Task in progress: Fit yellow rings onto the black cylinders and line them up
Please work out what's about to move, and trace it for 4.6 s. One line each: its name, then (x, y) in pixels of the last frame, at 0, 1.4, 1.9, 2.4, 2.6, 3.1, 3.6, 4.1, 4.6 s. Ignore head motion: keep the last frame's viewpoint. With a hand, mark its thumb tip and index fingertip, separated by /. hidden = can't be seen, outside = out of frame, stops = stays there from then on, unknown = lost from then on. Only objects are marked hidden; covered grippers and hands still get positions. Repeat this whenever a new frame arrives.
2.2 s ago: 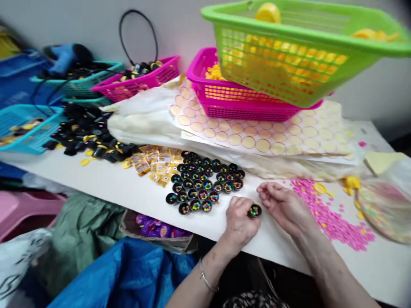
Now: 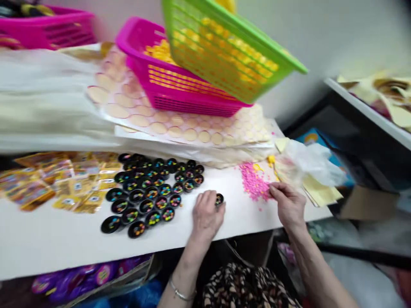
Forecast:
black cylinder: (219, 199) (255, 210) (255, 208) (256, 208) (255, 209) (277, 216) (277, 216) (272, 217) (268, 218)
yellow ring with tab: (258, 168) (258, 168) (258, 168) (258, 166) (261, 166) (280, 227) (281, 224) (268, 211) (266, 214)
left hand: (222, 203)/(220, 196) (261, 213)/(262, 209) (262, 213)/(263, 205) (265, 215)/(261, 206) (263, 217)/(260, 203) (288, 231)/(281, 225) (284, 229)/(275, 221) (273, 209)/(267, 208) (271, 208)/(266, 207)
right hand: (273, 189)/(272, 188) (266, 209)/(262, 213) (267, 209)/(266, 210) (265, 168)/(261, 165) (267, 170)/(264, 167) (294, 236)/(287, 237) (286, 233)/(285, 226) (270, 218)/(270, 214) (270, 206)/(265, 210)

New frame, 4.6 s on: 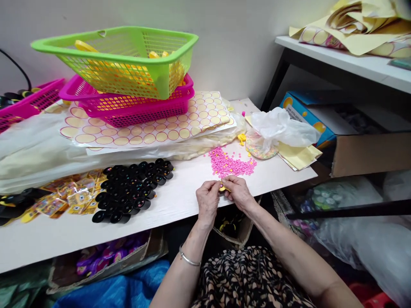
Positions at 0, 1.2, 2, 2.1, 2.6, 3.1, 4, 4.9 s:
black cylinder: (222, 192) (222, 196) (235, 223) (236, 222) (242, 232) (249, 244) (249, 235) (262, 247)
yellow ring with tab: (222, 188) (224, 192) (244, 225) (245, 225) (253, 243) (259, 253) (258, 245) (275, 253)
left hand: (221, 182)/(221, 183) (232, 196)/(229, 189) (250, 227)/(249, 218) (252, 230)/(250, 218) (258, 246)/(261, 243) (262, 257)/(264, 234) (267, 259)/(257, 219) (257, 247)/(266, 237)
right hand: (222, 181)/(222, 185) (233, 197)/(230, 195) (240, 232)/(230, 217) (243, 231)/(232, 217) (250, 255)/(234, 230) (253, 261)/(237, 225) (252, 250)/(242, 223) (270, 257)/(262, 239)

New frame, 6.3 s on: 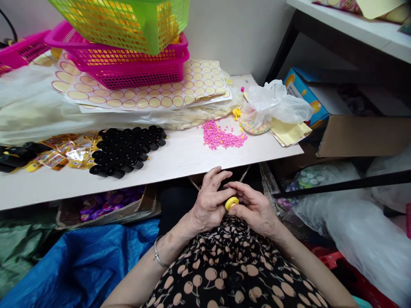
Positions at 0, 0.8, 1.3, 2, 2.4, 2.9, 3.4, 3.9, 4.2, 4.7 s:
yellow ring with tab: (232, 203) (234, 203) (239, 210) (218, 192) hidden hidden hidden hidden hidden hidden
left hand: (232, 201)/(238, 194) (238, 211)/(240, 193) (239, 216)/(245, 197) (200, 163)/(201, 158) (158, 146)/(153, 144) (162, 140)/(160, 141) (200, 157)/(199, 148) (206, 160)/(202, 150) (203, 158)/(204, 153) (200, 158)/(203, 154)
right hand: (229, 210)/(228, 185) (228, 208)/(228, 189) (230, 222)/(229, 194) (224, 192)/(215, 186) (220, 195)/(216, 196) (214, 148)/(213, 151) (213, 157)/(212, 158) (211, 156)/(209, 159) (201, 151)/(198, 155) (200, 154)/(197, 156)

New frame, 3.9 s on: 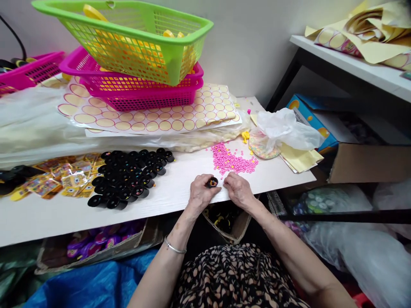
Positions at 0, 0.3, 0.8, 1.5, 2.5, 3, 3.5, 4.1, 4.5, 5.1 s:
yellow ring with tab: hidden (244, 135) (244, 135) (243, 134) (234, 182) (218, 179) (216, 178) (219, 179) (217, 180) (219, 182)
left hand: (220, 188)/(216, 177) (217, 187)/(218, 180) (214, 186)/(216, 182) (218, 186)/(216, 178) (221, 187)/(217, 179) (219, 188)/(215, 179) (213, 180)/(212, 177) (215, 177)/(216, 178) stops
right hand: (226, 183)/(224, 187) (217, 180)/(213, 184) (215, 182)/(212, 184) (246, 137)/(243, 137) (235, 185)/(235, 181) (219, 184)/(220, 178) (216, 183)/(217, 182) (214, 185)/(215, 180) (214, 185)/(215, 181) (217, 175)/(216, 178)

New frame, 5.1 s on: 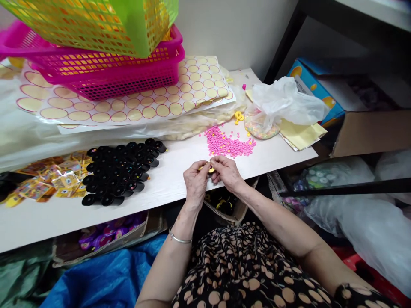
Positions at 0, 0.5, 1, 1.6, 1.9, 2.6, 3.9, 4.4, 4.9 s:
black cylinder: (211, 174) (208, 172) (210, 175) (238, 205) (245, 215) (252, 233) hidden hidden hidden
yellow ring with tab: (211, 170) (207, 168) (212, 169) (241, 201) (248, 209) (257, 235) (232, 207) hidden hidden
left hand: (210, 164)/(210, 164) (206, 160)/(199, 159) (220, 177)/(210, 167) (243, 219)/(243, 194) (252, 224)/(254, 202) (261, 256)/(270, 229) (176, 172)/(174, 166) (160, 150)/(161, 148) (205, 169)/(202, 161)
right hand: (210, 162)/(209, 165) (208, 160)/(208, 166) (217, 169)/(219, 170) (242, 215)/(235, 199) (256, 213)/(240, 204) (268, 213)/(246, 215) (236, 210)/(230, 202) (244, 166)/(242, 167) (247, 155)/(245, 157)

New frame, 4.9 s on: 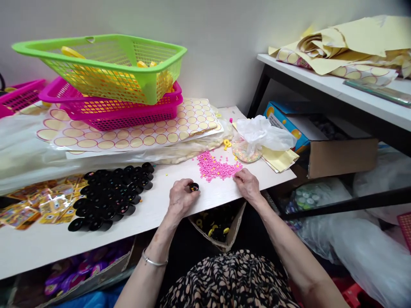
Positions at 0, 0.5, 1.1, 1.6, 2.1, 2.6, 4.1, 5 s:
black cylinder: (193, 187) (199, 188) (200, 189) (199, 190) (197, 191) (199, 189) (199, 193) (200, 195)
yellow ring with tab: (227, 143) (227, 143) (227, 143) (227, 143) (227, 143) (224, 142) (201, 188) (203, 192)
left hand: (198, 190)/(195, 183) (204, 193)/(200, 185) (206, 194)/(201, 186) (203, 193)/(203, 189) (201, 193)/(202, 189) (203, 194)/(200, 187) (198, 185)/(202, 185) (201, 185)/(201, 185)
right hand: (237, 177)/(235, 179) (229, 186)/(227, 189) (225, 185)/(223, 188) (202, 186)/(201, 191) (201, 189)/(199, 192) (225, 144)/(226, 141) (198, 195)/(197, 186) (200, 184)/(199, 188)

